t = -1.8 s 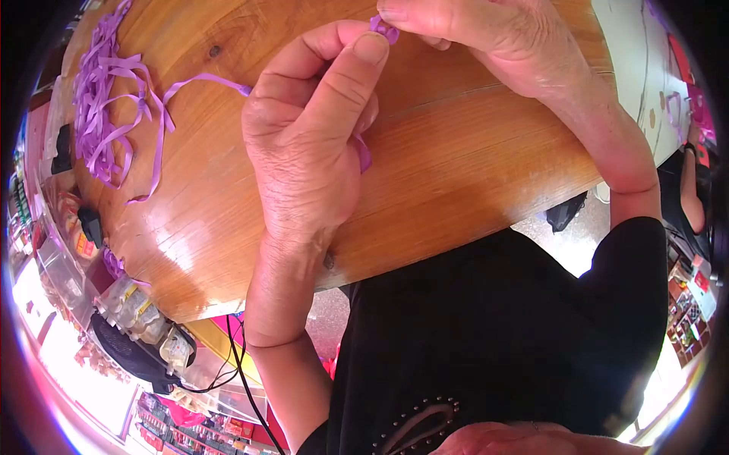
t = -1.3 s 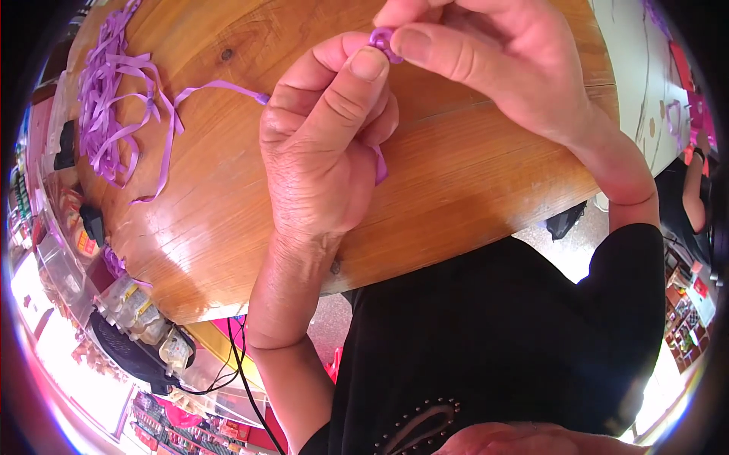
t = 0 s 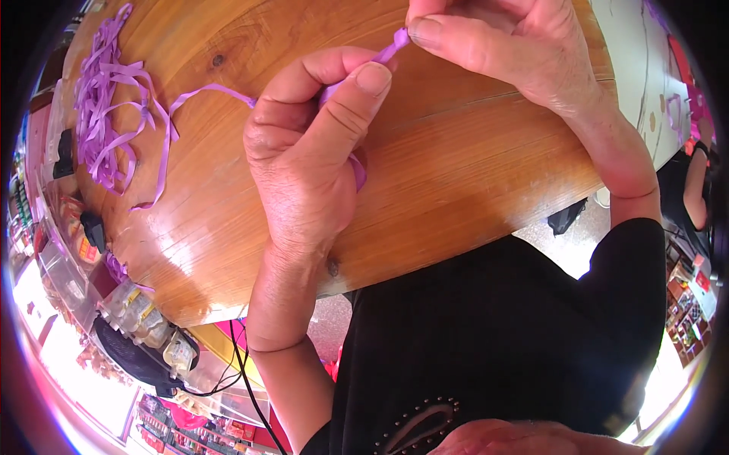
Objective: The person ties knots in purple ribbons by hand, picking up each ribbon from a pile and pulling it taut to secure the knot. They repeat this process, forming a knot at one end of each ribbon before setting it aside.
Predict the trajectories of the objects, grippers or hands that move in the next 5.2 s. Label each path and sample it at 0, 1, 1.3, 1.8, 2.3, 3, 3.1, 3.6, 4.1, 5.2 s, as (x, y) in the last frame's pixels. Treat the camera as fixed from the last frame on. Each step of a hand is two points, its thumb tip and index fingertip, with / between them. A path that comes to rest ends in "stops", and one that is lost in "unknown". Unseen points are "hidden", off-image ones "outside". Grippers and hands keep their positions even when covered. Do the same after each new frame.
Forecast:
purple ribbon: (333, 93) (331, 94) (334, 101) (330, 102) (396, 80) (248, 109) (246, 122) (287, 131) (359, 58) (370, 134)
left hand: (365, 78)/(367, 55) (379, 80)/(372, 60) (392, 87)/(380, 70) (381, 83)/(373, 74) (257, 77)/(236, 28) (245, 120)/(241, 109) (244, 134)/(243, 120) (194, 235)/(186, 234) (152, 271)/(146, 270) (133, 196)/(172, 171)
right hand: (463, 61)/(447, 50) (438, 34)/(430, 27) (451, 23)/(442, 17) (414, 65)/(381, 30) outside (273, 115)/(221, 83) (281, 123)/(226, 99) (520, 27)/outside unknown

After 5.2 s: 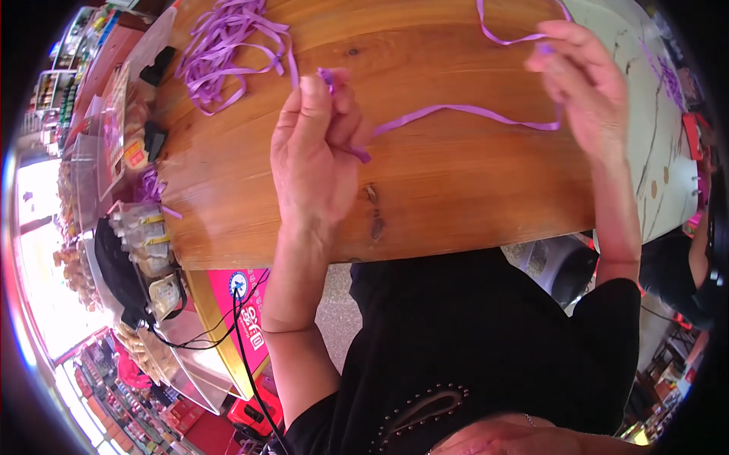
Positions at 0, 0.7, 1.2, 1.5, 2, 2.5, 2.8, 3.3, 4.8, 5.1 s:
purple ribbon: (456, 108) (434, 106) (426, 94) (417, 93) (416, 95) (417, 95) (418, 95) (411, 98) (456, 85) (487, 88)
left hand: (303, 74)/(339, 77) (418, 124)/(421, 116) (411, 116)/(417, 108) (411, 115)/(416, 105) (422, 121)/(423, 108) (421, 121)/(431, 117) (426, 127)/(437, 112) (432, 134)/(439, 123) (389, 90)/(357, 58) (399, 112)/(386, 84)
right hand: (552, 58)/(542, 28) (454, 109)/(439, 86) (460, 113)/(442, 87) (457, 121)/(451, 104) (463, 108)/(449, 91) (454, 119)/(442, 102) (449, 125)/(446, 107) (451, 124)/(446, 107) (514, 40)/(507, 28) outside

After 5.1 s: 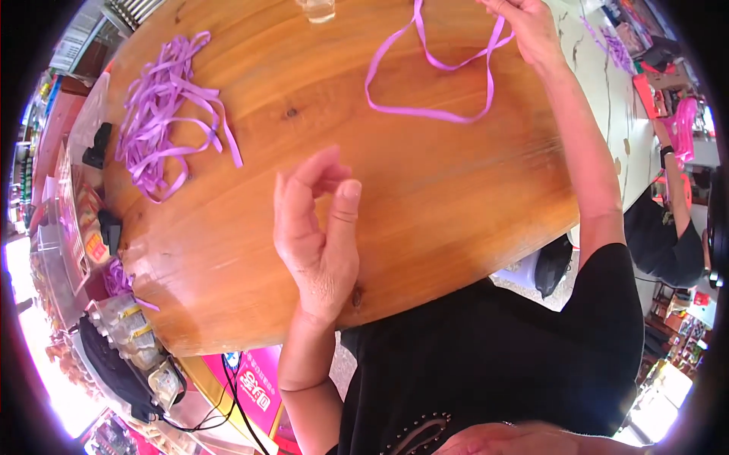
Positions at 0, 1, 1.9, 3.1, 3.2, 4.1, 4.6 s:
purple ribbon: (431, 113) (461, 55) (492, 87) stops
purple ribbon: hidden (204, 125) (324, 179) (280, 208) (284, 207) (280, 215) (279, 218)
left hand: (346, 183)/(327, 155) (210, 134)/(200, 129) (285, 207)/(278, 207) (405, 188)/(404, 164) (406, 183)/(402, 168) (388, 161)/(386, 156) (388, 169)/(388, 153)
right hand: outside (470, 26)/(459, 5) (469, 117)/(452, 106) (428, 162)/(435, 159) (428, 164)/(432, 160) (419, 183)/(401, 177) (418, 171)/(385, 148)

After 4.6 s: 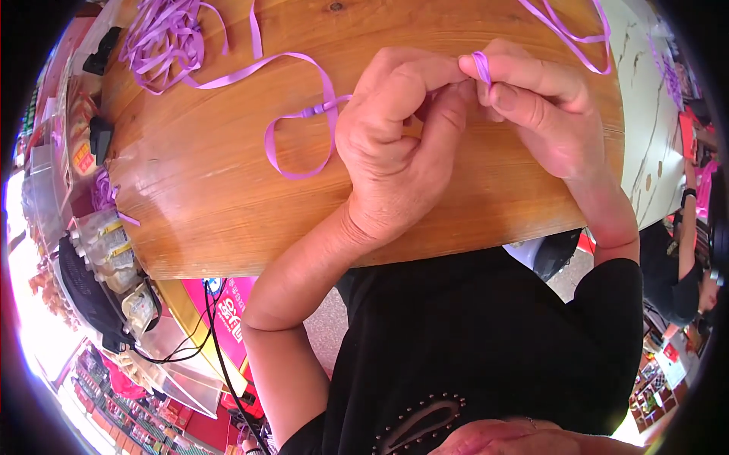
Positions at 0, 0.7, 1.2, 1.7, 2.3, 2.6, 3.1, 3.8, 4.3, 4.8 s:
purple ribbon: (302, 114) (307, 116) (304, 110) (304, 112) (318, 115) (313, 109) (311, 115) (297, 119) (287, 128) (460, 124)
left hand: (454, 87)/(463, 67) (458, 92)/(457, 83) (452, 90)/(448, 82) (450, 77)/(443, 72) (427, 75)/(436, 60) (419, 75)/(429, 57) (459, 91)/(457, 67) (442, 94)/(443, 81) (423, 85)/(423, 77) (508, 125)/(520, 73)
right hand: (493, 99)/(463, 59) (478, 100)/(465, 65) (502, 99)/(479, 76) (485, 94)/(492, 72) (484, 69)/(469, 67) (478, 75)/(476, 45) (479, 64)/(484, 52) (491, 103)/(473, 58) (489, 79)/(484, 57) (391, 166)/(336, 143)

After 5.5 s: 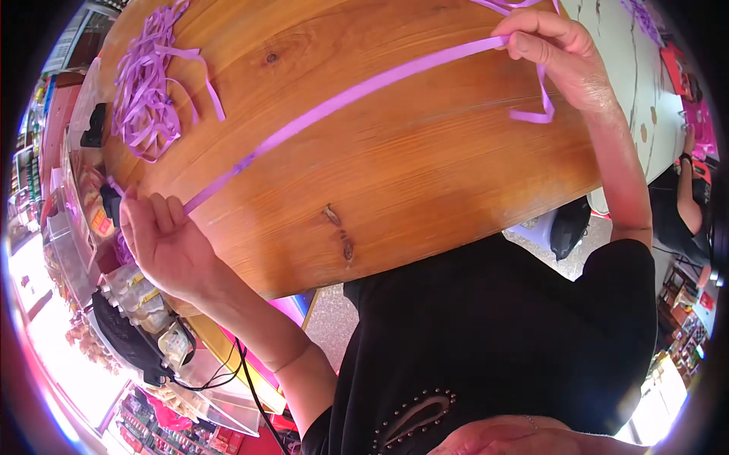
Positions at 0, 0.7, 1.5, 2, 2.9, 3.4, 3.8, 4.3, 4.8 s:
purple ribbon: (330, 106) (295, 142) (279, 146) (280, 143) (346, 112) (350, 107) (369, 179) (388, 164) (389, 156)
left hand: (130, 204)/(135, 187) (414, 102)/(413, 93) (421, 94)/(418, 89) (403, 83)/(420, 81) (375, 96)/(374, 91) (379, 99)/(375, 94) (372, 96)/(367, 87) (358, 82)/(351, 74) (375, 83)/(366, 79)
right hand: (512, 48)/(498, 39) (479, 84)/(462, 58) (464, 88)/(436, 64) (438, 73)/(401, 52) (419, 92)/(395, 66) (440, 95)/(412, 76) (446, 120)/(418, 113) (390, 69)/(356, 53) (403, 75)/(381, 55)

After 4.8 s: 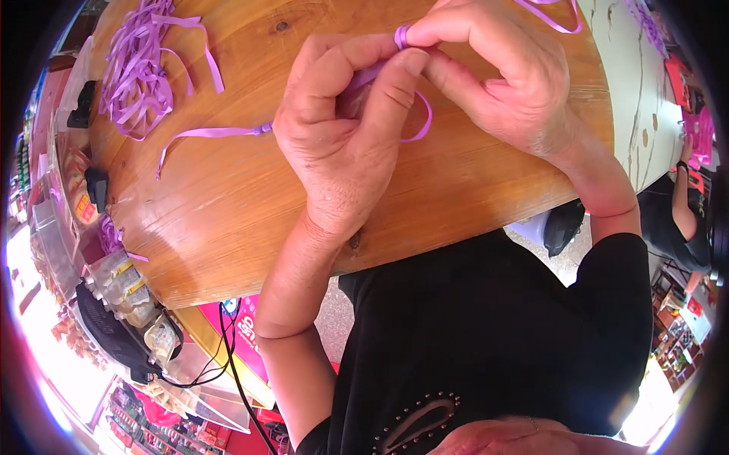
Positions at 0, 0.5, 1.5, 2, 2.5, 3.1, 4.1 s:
purple ribbon: (419, 135) (425, 144) (396, 153) (403, 151) (403, 152) (402, 146) (390, 147)
left hand: (406, 56)/(396, 50) (399, 54)/(396, 47) (374, 50)/(367, 43) (386, 51)/(381, 41) (383, 58)/(389, 44) (377, 53)/(383, 40) (377, 61)/(377, 43)
right hand: (442, 49)/(428, 22) (455, 70)/(434, 38) (428, 58)/(418, 30) (421, 39)/(417, 35) (414, 38)/(405, 43) (441, 52)/(428, 21) (440, 39)/outside

